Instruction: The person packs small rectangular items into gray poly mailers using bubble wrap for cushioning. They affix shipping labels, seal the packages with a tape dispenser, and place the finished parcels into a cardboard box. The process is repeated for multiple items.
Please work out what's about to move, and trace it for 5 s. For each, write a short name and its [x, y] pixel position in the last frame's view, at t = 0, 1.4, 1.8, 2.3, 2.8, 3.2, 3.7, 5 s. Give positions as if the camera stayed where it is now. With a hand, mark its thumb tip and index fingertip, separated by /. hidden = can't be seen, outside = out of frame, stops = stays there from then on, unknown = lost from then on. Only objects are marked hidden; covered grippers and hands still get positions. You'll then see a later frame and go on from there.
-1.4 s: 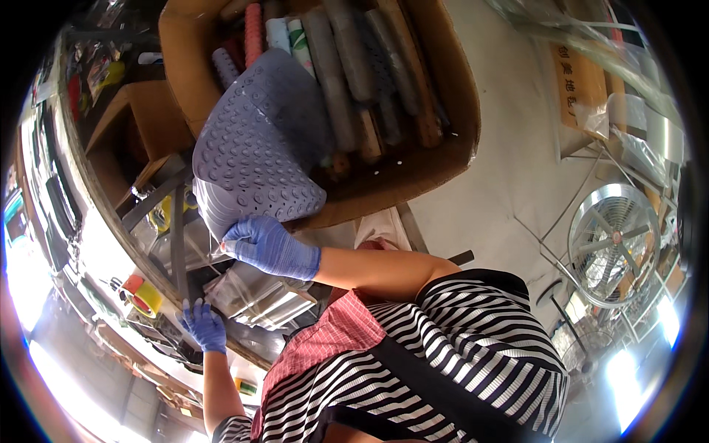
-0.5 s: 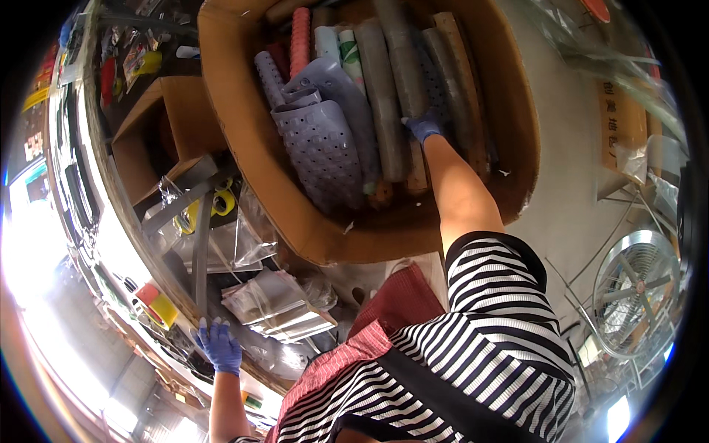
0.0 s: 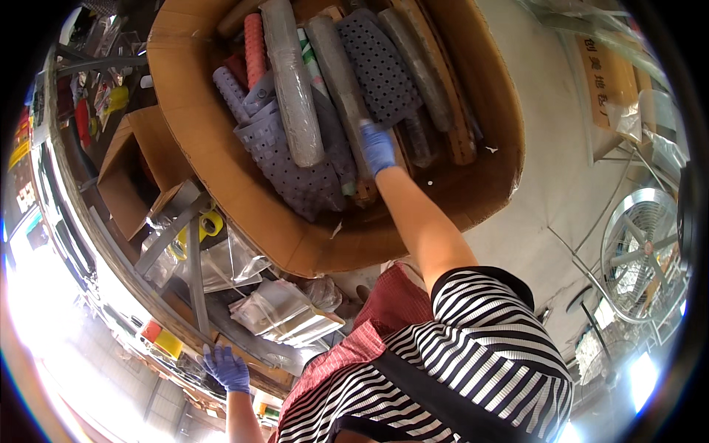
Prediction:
purple perforated bath mat: [379, 69] [397, 72] [458, 47] [338, 143] [385, 89] [405, 97] stops
gray wrapped mat roll: [343, 89] [221, 164] stops
left hand: [235, 354]/[227, 347] [236, 351]/[232, 344] [238, 349]/[233, 341] [238, 347]/[233, 340] [242, 348]/[237, 341] [244, 336]/[240, 328] [229, 354]/[228, 347] [232, 391]/[229, 384]
right hand: [362, 124]/[363, 127] [440, 71]/[438, 53] [563, 40]/[565, 33] [358, 203]/[360, 193] [447, 143]/[442, 142] [336, 221]/[345, 224] outside outside

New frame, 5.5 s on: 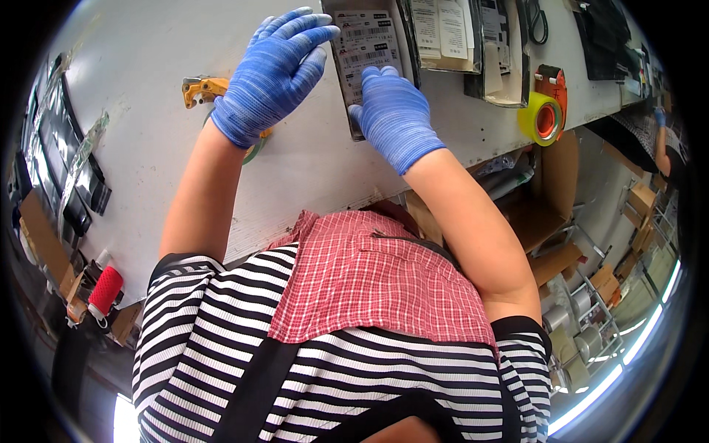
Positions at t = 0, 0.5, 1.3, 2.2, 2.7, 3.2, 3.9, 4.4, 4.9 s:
stack of white shipping labels: [367, 53] [371, 58] [280, 49] [257, 53] [319, 77] [305, 85] [267, 67] stops
left hand: [318, 49]/[340, 28] [318, 50]/[330, 28] [276, 39]/[292, 37] [247, 43]/[263, 41] [320, 92]/[335, 93] [299, 99]/[312, 94] [264, 78]/[277, 73] [265, 82]/[276, 75] [264, 84]/[275, 78]
right hand: [357, 104]/[373, 81] [390, 86]/[393, 91] [359, 77]/[367, 60] [385, 79]/[392, 85] [318, 143]/[330, 122] [365, 112]/[366, 108] [376, 113]/[357, 78] [368, 103]/[371, 68] [372, 82]/[381, 72]

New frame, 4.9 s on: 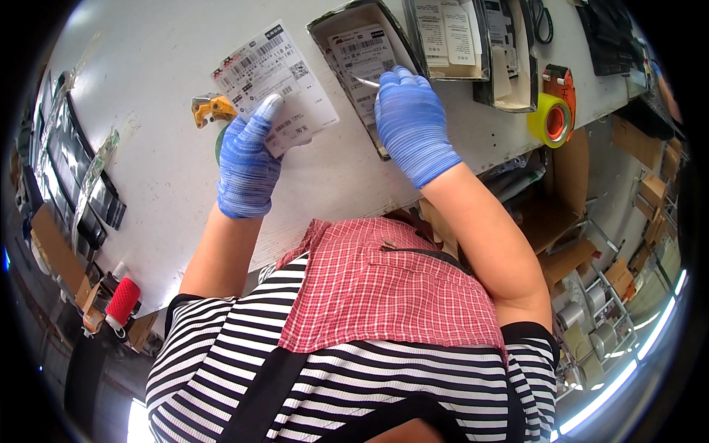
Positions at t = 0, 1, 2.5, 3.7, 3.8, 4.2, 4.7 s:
stack of white shipping labels: [275, 87] [276, 87] [293, 91] [411, 57] [376, 84] [389, 93] [389, 93]
left hand: [274, 102]/[285, 94] [272, 98]/[286, 92] [290, 101]/[313, 94] [345, 138]/[358, 135] [347, 142]/[360, 136] [378, 181]/[387, 168] [415, 214]/[421, 199]
right hand: [382, 93]/[390, 82] [373, 97]/[385, 81] [375, 112]/[377, 102] [434, 87]/[438, 90] [407, 103]/[423, 106] [451, 134]/[452, 133] [450, 249]/[448, 246]

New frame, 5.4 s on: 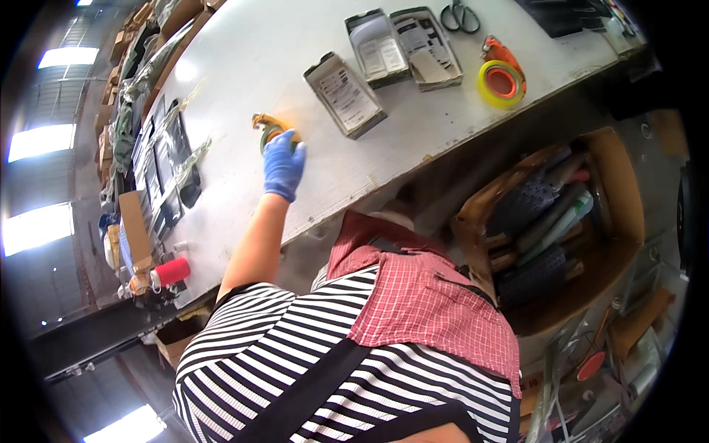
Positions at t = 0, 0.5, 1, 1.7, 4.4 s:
purple perforated bath mat: [532, 277] [532, 277] [532, 277] [558, 273] hidden
left hand: [302, 137]/[294, 124] [442, 139]/[456, 133] [433, 147]/[449, 146] [427, 143]/[434, 139] [300, 70]/[298, 54]
right hand: [478, 300]/[474, 303] [454, 312]/[455, 313] [499, 286]/[500, 287] [544, 293]/[542, 292] [443, 92]/[438, 100]

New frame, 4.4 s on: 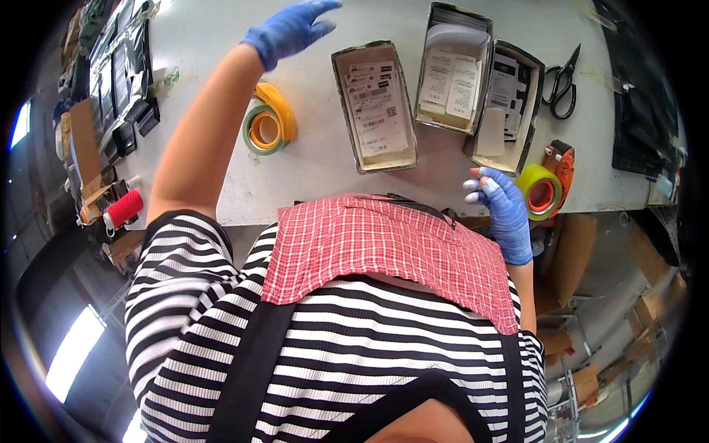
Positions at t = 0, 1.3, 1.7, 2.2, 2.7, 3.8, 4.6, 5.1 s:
shallow cardboard label tray: [374, 107] [380, 106] [383, 104] [379, 104] [377, 103] [324, 102] stops
stack of white shipping labels: [376, 107] [386, 120] [392, 117] [388, 124] [387, 128] [276, 125] [362, 127] [361, 125]
left hand: [334, 27]/outside [367, 137]/[340, 101] [371, 134]/[343, 101] [370, 136]/[341, 103] [367, 136]/[341, 104] [277, 142]/[288, 134] [338, 167]/[365, 137] [336, 166]/[361, 137]
right hand: [487, 179]/[476, 172] [371, 89]/[363, 72] [378, 94]/[368, 75] [376, 99]/[367, 85] [373, 104]/[369, 92] [436, 58]/[433, 38] [374, 133]/[379, 121] [389, 134]/[395, 144]

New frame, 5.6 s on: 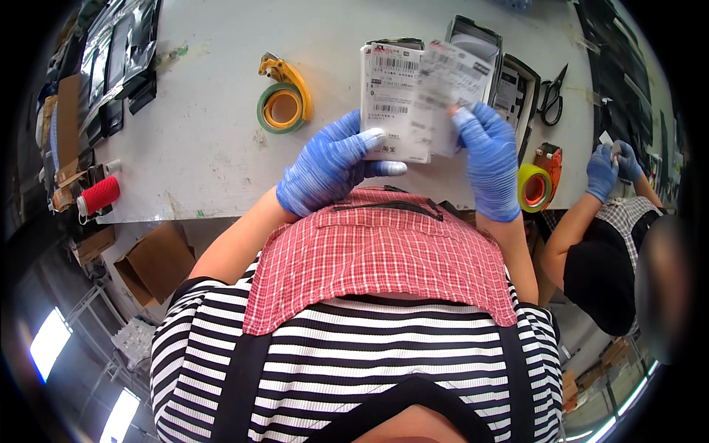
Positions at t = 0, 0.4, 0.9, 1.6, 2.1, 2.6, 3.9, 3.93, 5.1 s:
stack of white shipping labels: [393, 103] [403, 107] [395, 113] [362, 105] [362, 103] [367, 108] [355, 101] [357, 102] [400, 114]
small bunch of white shipping labels: [450, 97] [478, 108] [431, 114] [519, 126] [511, 131] [485, 134] [445, 149] [443, 151] [456, 114]
left hand: [383, 132]/[395, 117] [387, 132]/[398, 120] [394, 141]/[403, 125] [352, 131]/[361, 113] [351, 134]/[358, 113] [355, 134]/[363, 118] [344, 129]/[354, 112] [344, 128]/[353, 110] [384, 142]/[393, 126]
right hand: [455, 111]/[445, 107] [483, 117]/[479, 100] [449, 125]/[444, 134] [527, 134]/[524, 124] [517, 145]/[514, 140] [495, 143]/[487, 140] [457, 157]/[459, 145] [456, 158]/[460, 144] [431, 128]/[430, 134]

